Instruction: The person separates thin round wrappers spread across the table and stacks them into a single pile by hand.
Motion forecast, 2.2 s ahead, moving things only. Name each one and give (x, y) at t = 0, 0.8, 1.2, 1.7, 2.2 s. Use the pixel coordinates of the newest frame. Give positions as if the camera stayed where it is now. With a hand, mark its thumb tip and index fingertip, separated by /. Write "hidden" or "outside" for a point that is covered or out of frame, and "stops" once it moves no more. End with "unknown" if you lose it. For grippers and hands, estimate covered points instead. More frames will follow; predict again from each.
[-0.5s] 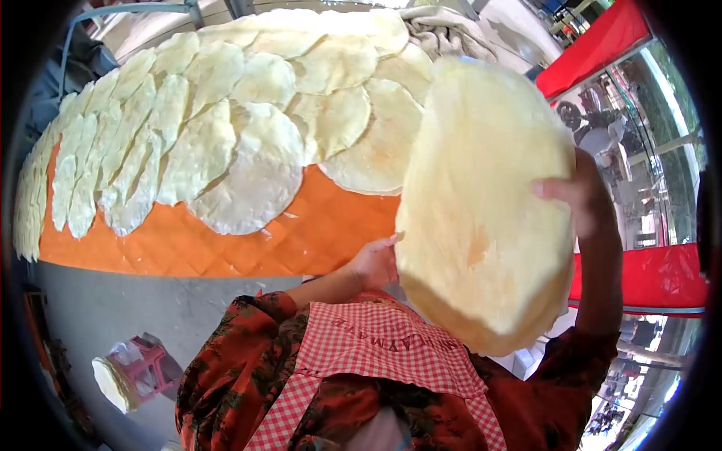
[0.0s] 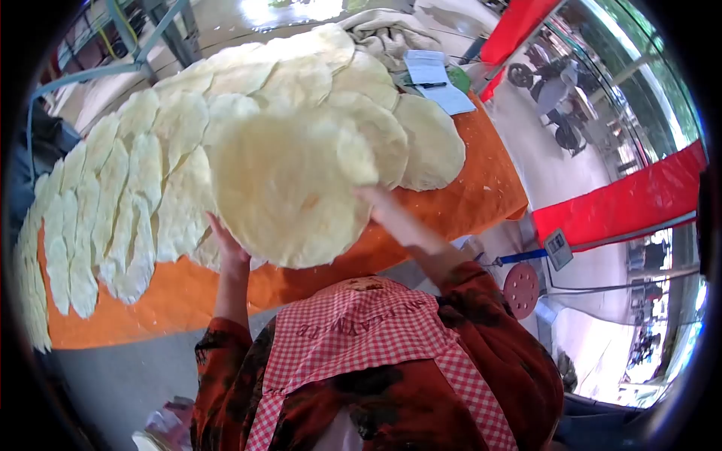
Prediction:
thin round wrapper: (370, 138) (401, 113) (429, 120) (427, 117) (347, 65)
left hand: (217, 214)/(245, 198) (232, 225)/(248, 217) (249, 249)/(259, 240) (260, 255)/(266, 252) (267, 267)/(264, 267)
right hand: (355, 187)/(354, 169) (395, 143)/(398, 142) (454, 144)/(459, 140) (452, 121)/(448, 113) outside

